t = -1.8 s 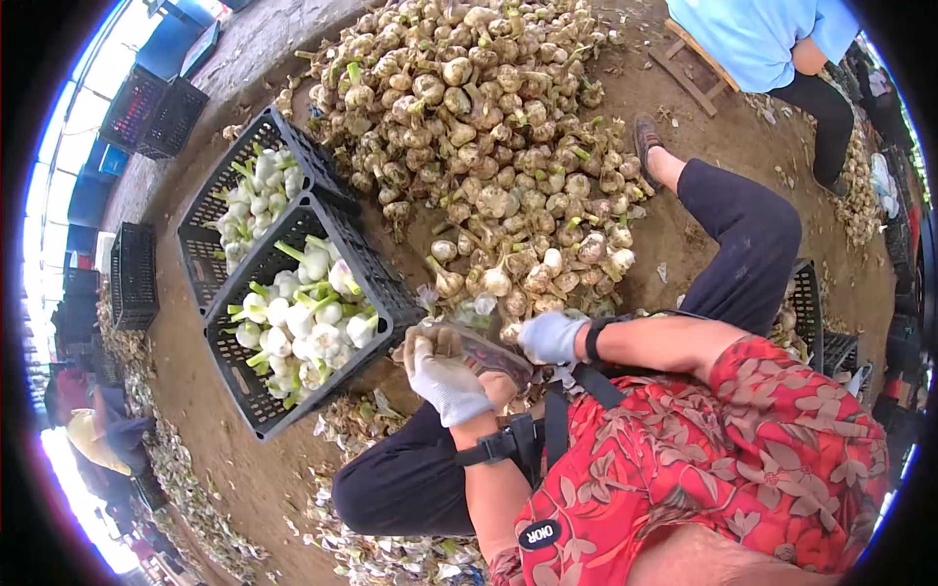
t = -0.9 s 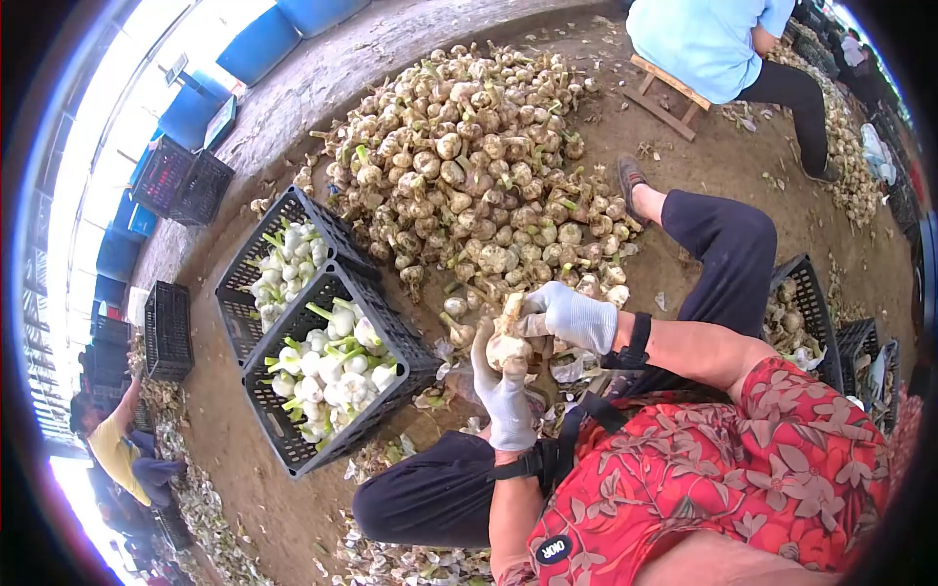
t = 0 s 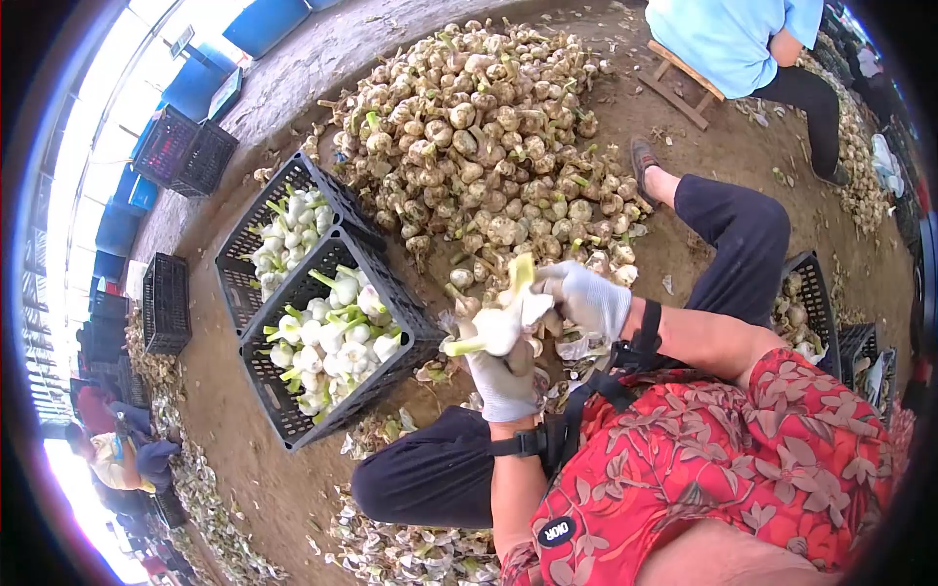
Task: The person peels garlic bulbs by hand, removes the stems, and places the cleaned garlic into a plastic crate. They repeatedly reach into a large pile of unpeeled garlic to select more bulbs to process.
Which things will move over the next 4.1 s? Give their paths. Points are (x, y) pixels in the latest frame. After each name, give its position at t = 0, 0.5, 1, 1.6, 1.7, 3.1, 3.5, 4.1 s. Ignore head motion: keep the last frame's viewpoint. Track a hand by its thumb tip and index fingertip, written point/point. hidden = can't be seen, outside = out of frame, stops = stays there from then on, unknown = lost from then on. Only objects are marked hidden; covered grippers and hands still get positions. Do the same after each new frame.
garlic bulb with thin green stem: (495, 331) (536, 342) (507, 331) (440, 360) (442, 364) (505, 356) (522, 371) (531, 374)
garlic bulb with green stem: hidden hidden hidden hidden (523, 342) (511, 322) (495, 341) (507, 325)
left hand: (460, 326)/(497, 324) (505, 323)/(527, 310) (471, 323)/(494, 306) (408, 358)/(420, 344) (412, 360)/(420, 350) (541, 330)/(494, 305) (494, 333)/(503, 303) (488, 337)/(505, 311)
right hand: (533, 293)/(526, 303) (568, 321)/(560, 302) (532, 364)/(518, 354) (560, 333)/(554, 318) (537, 349)/(527, 341) (525, 304)/(514, 302) (525, 305)/(502, 294) (549, 341)/(525, 345)

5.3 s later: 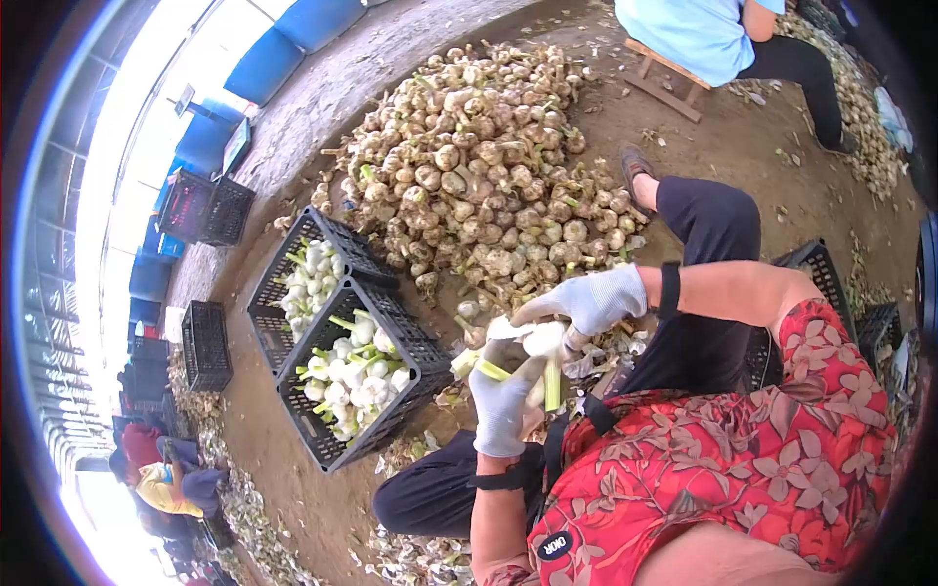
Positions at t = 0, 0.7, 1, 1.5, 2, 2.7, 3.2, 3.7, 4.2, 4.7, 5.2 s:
garlic bulb with thin green stem: (506, 381) (548, 393) (522, 384) hidden hidden hidden hidden hidden hidden hidden hidden
garlic bulb with green stem: (547, 344) (527, 341) (533, 338) (334, 338) hidden hidden hidden hidden hidden hidden hidden
garlic bulb with pale green stem: hidden hidden hidden hidden (515, 326) (494, 308) (480, 302) (475, 309) (539, 345) (516, 333) (511, 321)
left hand: (542, 360)/(528, 334) (539, 349)/(546, 354) (540, 361)/(539, 366) (364, 353)/(357, 355) (529, 332)/(499, 317) (516, 309)/(480, 292) (458, 302)/(501, 276) (464, 322)/(473, 301) (517, 358)/(528, 323) (497, 342)/(511, 325) (477, 333)/(495, 309)
right hand: (571, 355)/(517, 328) (521, 316)/(495, 314) (500, 228)/(495, 235) (569, 291)/(555, 280) (532, 171)/(513, 154) (484, 296)/(489, 279) (502, 272)/(484, 261) (503, 289)/(490, 297) (527, 210)/(522, 215) (528, 336)/(517, 306) (522, 300)/(514, 291)

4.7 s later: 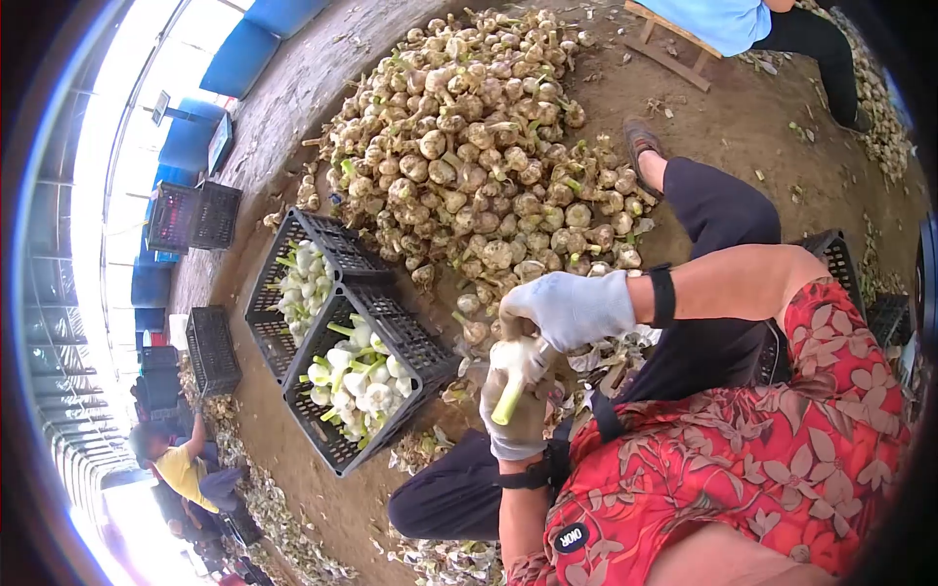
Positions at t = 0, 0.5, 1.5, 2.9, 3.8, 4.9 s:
garlic bulb with long green stem: hidden hidden hidden (502, 346) (490, 330) (484, 333)
left hand: (496, 373)/(511, 348) (474, 361)/(493, 328) (438, 370)/(451, 358) (471, 364)/(491, 329) (468, 333)/(497, 312) (470, 338)/(473, 327)
right hand: (528, 373)/(515, 335) (522, 327)/(512, 315) (596, 320)/(589, 304) (506, 324)/(503, 315) (514, 307)/(491, 300) (497, 338)/(490, 310)

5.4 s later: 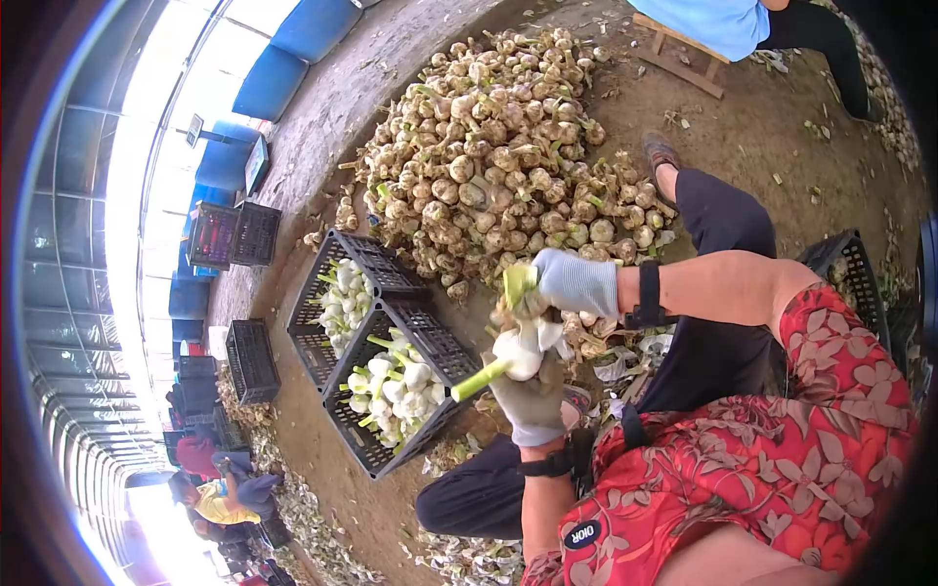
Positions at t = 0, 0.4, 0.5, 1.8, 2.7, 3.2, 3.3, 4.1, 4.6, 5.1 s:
garlic bulb with long green stem: (516, 355) (528, 386) (530, 388) (507, 384) (421, 399) stops
purple-tinged garlic bulb: hidden hidden hidden hidden hidden (567, 289) (538, 301) (525, 349) (534, 344) (526, 350)
left hand: (480, 354)/(513, 330) (485, 386)/(520, 361) (488, 387)/(515, 363) (455, 392)/(473, 359) (586, 300)/(578, 278) (575, 290)/(561, 279) (551, 307)/(531, 291) (544, 347)/(507, 320) (520, 348)/(527, 316) (532, 351)/(501, 327)
right hand: (523, 306)/(517, 311) (564, 372)/(539, 354) (554, 378)/(526, 356) (504, 364)/(499, 356) (559, 166)/(550, 167) (544, 231)/(549, 219) (535, 284)/(543, 262) (517, 326)/(518, 318) (534, 314)/(519, 302) (521, 316)/(510, 300)

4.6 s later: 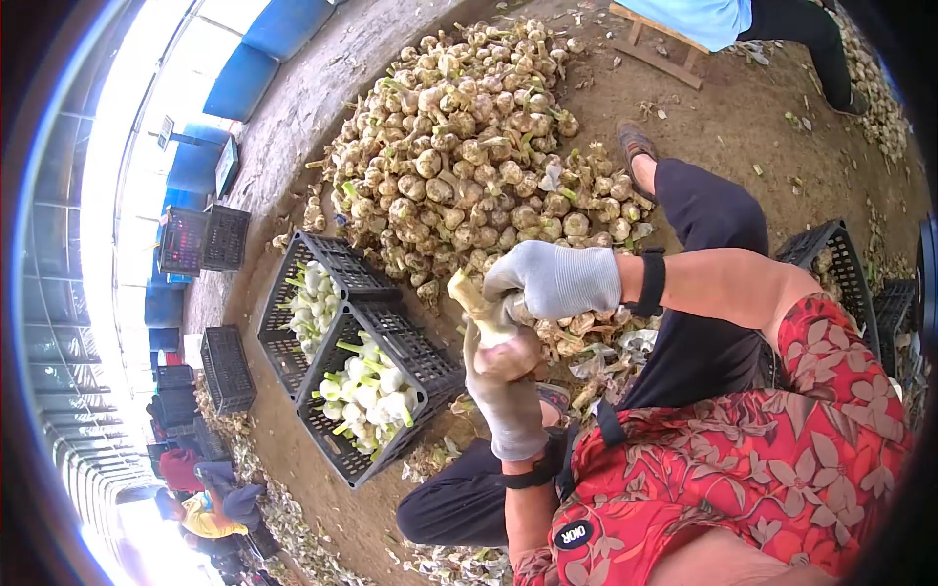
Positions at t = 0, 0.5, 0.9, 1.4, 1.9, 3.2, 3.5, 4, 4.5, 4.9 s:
purple-tinged garlic bulb: (506, 350) (498, 356) (506, 361) (501, 369) (478, 375) (458, 399) (461, 383) (493, 375) (488, 393) (489, 383)
left hand: (489, 355)/(497, 319) (504, 357)/(469, 331) (516, 361)/(481, 328) (470, 387)/(477, 340) (479, 382)/(440, 350) (416, 420)/(435, 381) (448, 397)/(453, 369) (469, 373)/(493, 356) (450, 389)/(479, 369) (454, 385)/(482, 364)
right hand: (505, 317)/(488, 304) (490, 320)/(478, 302) (495, 309)/(487, 313) (501, 289)/(490, 279) (474, 358)/(471, 344) (482, 383)/(472, 375) (493, 394)/(483, 389) (530, 378)/(515, 371) (538, 298)/(532, 288) (515, 385)/(514, 361)

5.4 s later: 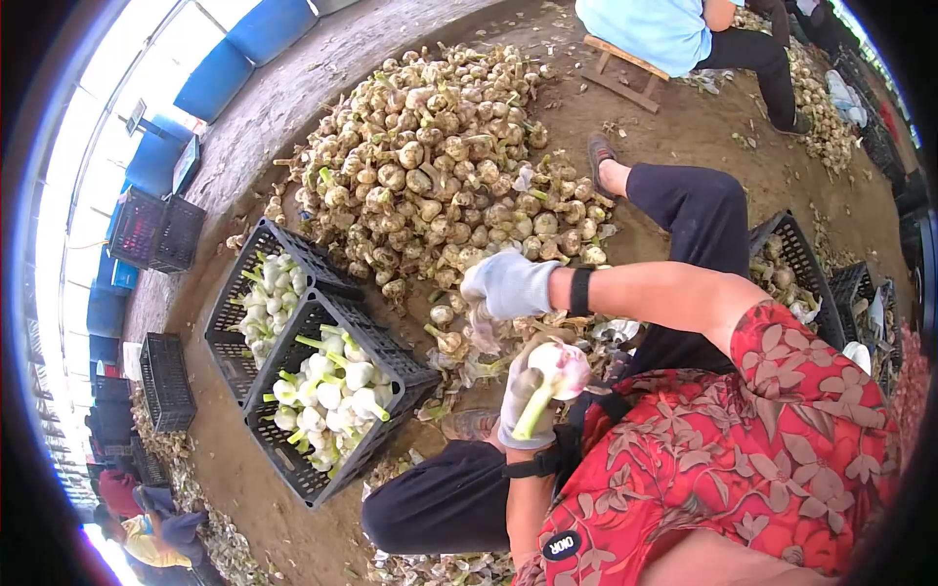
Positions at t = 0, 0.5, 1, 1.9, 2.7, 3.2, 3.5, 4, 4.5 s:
purple-tinged garlic bulb: (557, 369) (517, 361) (514, 364) (519, 343) (514, 311) (502, 324) (487, 321) (499, 306) (486, 306)
left hand: (529, 370)/(552, 337) (479, 363)/(508, 334) (484, 361)/(504, 336) (484, 340)/(514, 328) (500, 341)/(492, 322) (485, 348)/(487, 339) (471, 347)/(472, 336) (487, 346)/(490, 349) (492, 330)/(471, 311)
right hand: (486, 317)/(479, 301) (522, 364)/(512, 333) (526, 339)/(521, 334) (543, 374)/(503, 364) (546, 354)/(536, 342) (536, 360)/(521, 365) (520, 348)/(504, 344) (516, 307)/(512, 295) (509, 264)/(509, 272)

